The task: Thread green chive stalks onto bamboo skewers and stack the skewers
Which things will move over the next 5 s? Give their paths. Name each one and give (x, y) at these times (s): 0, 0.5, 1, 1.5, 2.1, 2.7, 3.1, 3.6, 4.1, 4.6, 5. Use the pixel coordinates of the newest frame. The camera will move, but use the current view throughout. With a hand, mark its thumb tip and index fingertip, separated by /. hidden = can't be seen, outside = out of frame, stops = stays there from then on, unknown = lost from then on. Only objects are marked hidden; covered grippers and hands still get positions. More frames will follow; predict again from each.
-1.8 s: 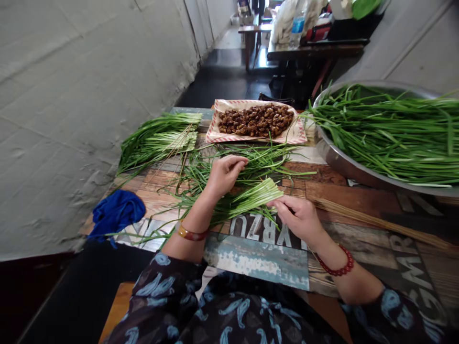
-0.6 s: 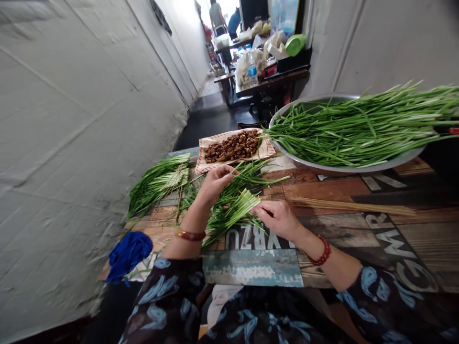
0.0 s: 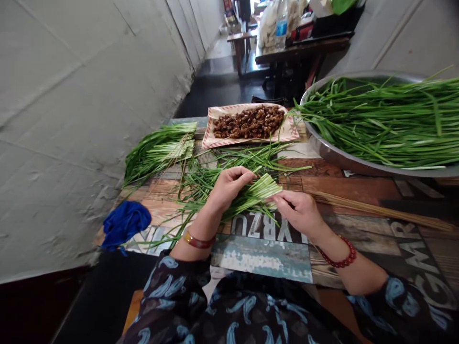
single chive stalk: hidden hidden hidden hidden hidden hidden hidden hidden (252, 152) (238, 150) (246, 165)
left hand: (255, 173)/(255, 180) (254, 177)/(260, 179) (254, 176)/(260, 179) (255, 178)/(259, 178) (254, 180)/(258, 181) (257, 183)/(260, 187) (260, 186)/(254, 199) (231, 159)/(236, 159) (250, 155)/(253, 156) (239, 151)/(241, 150) (246, 169)/(246, 166)

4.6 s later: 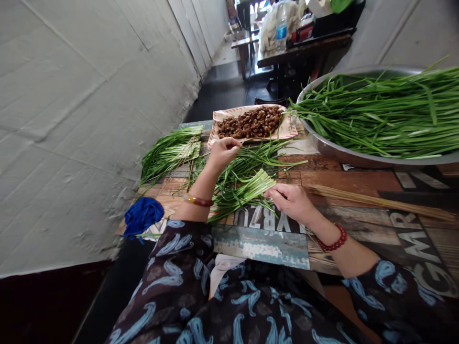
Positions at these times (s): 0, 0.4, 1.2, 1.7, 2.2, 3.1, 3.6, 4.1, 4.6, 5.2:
bamboo skewer of green chives: (248, 191) (247, 191) (254, 189) (253, 189) (253, 189) (252, 190) (247, 193) (247, 193) (234, 170) (138, 171)
single chive stalk: (239, 148) (245, 161) (253, 167) (253, 169) (253, 170) (252, 171) hidden hidden hidden hidden
left hand: (240, 149)/(242, 148) (245, 163)/(246, 162) (253, 170)/(254, 173) (253, 171)/(255, 173) (253, 172)/(255, 175) (252, 174)/(254, 177) (251, 177)/(251, 181) (254, 180)/(245, 191) (244, 150)/(234, 163) unknown
right hand: (270, 192)/(265, 199) (270, 192)/(264, 200) (270, 192)/(266, 198) (270, 192)/(265, 198) (269, 192)/(266, 199) (269, 192)/(265, 199) (270, 193)/(266, 200) (266, 190)/(264, 198) (269, 167)/(262, 170) unknown

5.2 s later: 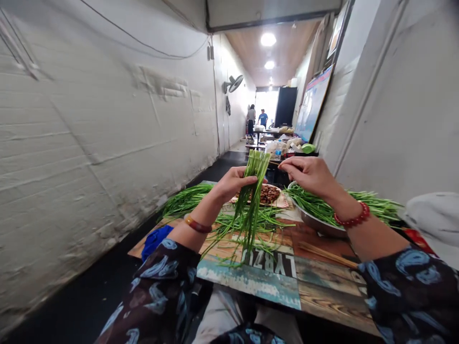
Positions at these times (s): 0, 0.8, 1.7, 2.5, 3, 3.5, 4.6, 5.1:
bamboo skewer of green chives: (252, 191) (244, 215) (251, 235) (253, 237) (239, 217) (205, 136) (165, 150) (164, 154)
left hand: (260, 181)/(264, 180) (249, 186)/(261, 186) (252, 207)/(267, 211) (255, 213)/(271, 217) (247, 203)/(251, 200) (203, 180)/(210, 180) (171, 154)/(171, 160) (165, 162)/(170, 164)
right hand: (282, 167)/(278, 171) (271, 188)/(269, 192) (275, 210)/(274, 215) (267, 212)/(268, 219) (281, 196)/(279, 199) (227, 154)/(222, 156) (215, 196)/(221, 203) unknown

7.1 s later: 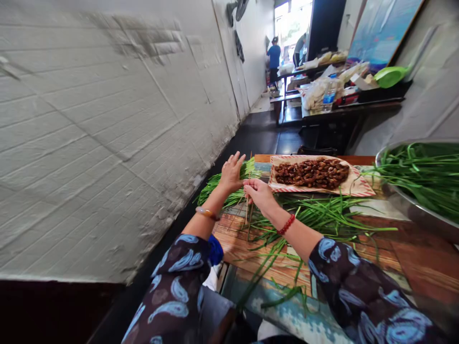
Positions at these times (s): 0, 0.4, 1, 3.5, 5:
bamboo skewer of green chives: (247, 170) (221, 164) (237, 180) hidden hidden
bamboo skewer of green chives: (235, 194) (221, 196) (234, 195) outside outside
left hand: (244, 179)/(244, 158) (218, 168)/(222, 161) (232, 186)/(235, 179) (423, 200)/(412, 205) outside
right hand: (245, 188)/(243, 185) (221, 183)/(220, 181) (245, 200)/(247, 199) unknown

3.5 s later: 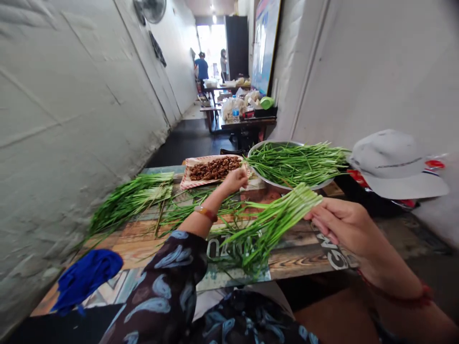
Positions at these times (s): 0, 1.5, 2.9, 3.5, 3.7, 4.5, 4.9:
bamboo skewer of green chives: (280, 216) (235, 214) (234, 223) (232, 221) (232, 223) (210, 212) (191, 156)
single chive stalk: hidden (199, 183) (199, 198) (207, 210) hidden hidden hidden
left hand: (252, 177)/(249, 181) (199, 189)/(205, 189) (199, 208)/(204, 208) (207, 221)/(218, 219) (210, 217)/(213, 230) (180, 218)/(206, 205) (160, 232)/(166, 216)
right hand: (310, 208)/(306, 222) (241, 216)/(258, 238) (246, 226)/(267, 250) (237, 224)/(254, 245) (234, 222)/(257, 244) (233, 196)/(233, 200) (194, 143)/(196, 152)

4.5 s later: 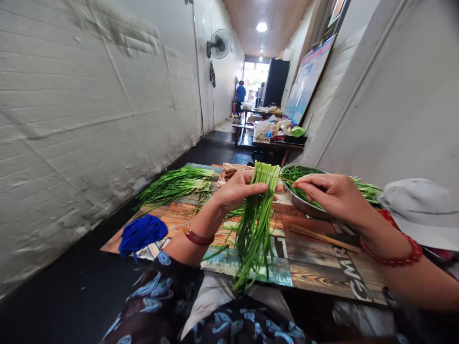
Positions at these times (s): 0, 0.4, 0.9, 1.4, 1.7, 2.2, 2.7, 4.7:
bamboo skewer of green chives: (258, 203) (249, 157) (143, 96) (183, 184) (184, 185) (185, 179) stops
small bunch of loose chives: (233, 203) (233, 203) (233, 203) (233, 203) (233, 203) (233, 203) (233, 203) (341, 181)
left hand: (271, 188)/(277, 189) (223, 205)/(223, 196) (195, 230)/(198, 228) (194, 233)/(199, 231) (194, 233)/(198, 232) (188, 226)/(192, 223) (208, 202)/(211, 198) (322, 185)/(328, 179)
right hand: (300, 187)/(294, 191) (285, 145)/(280, 151) (175, 105)/(157, 112) (199, 192)/(202, 194) (199, 196)/(200, 198) (200, 211)/(198, 213) (235, 234)/(229, 236) (295, 231)/(289, 231)

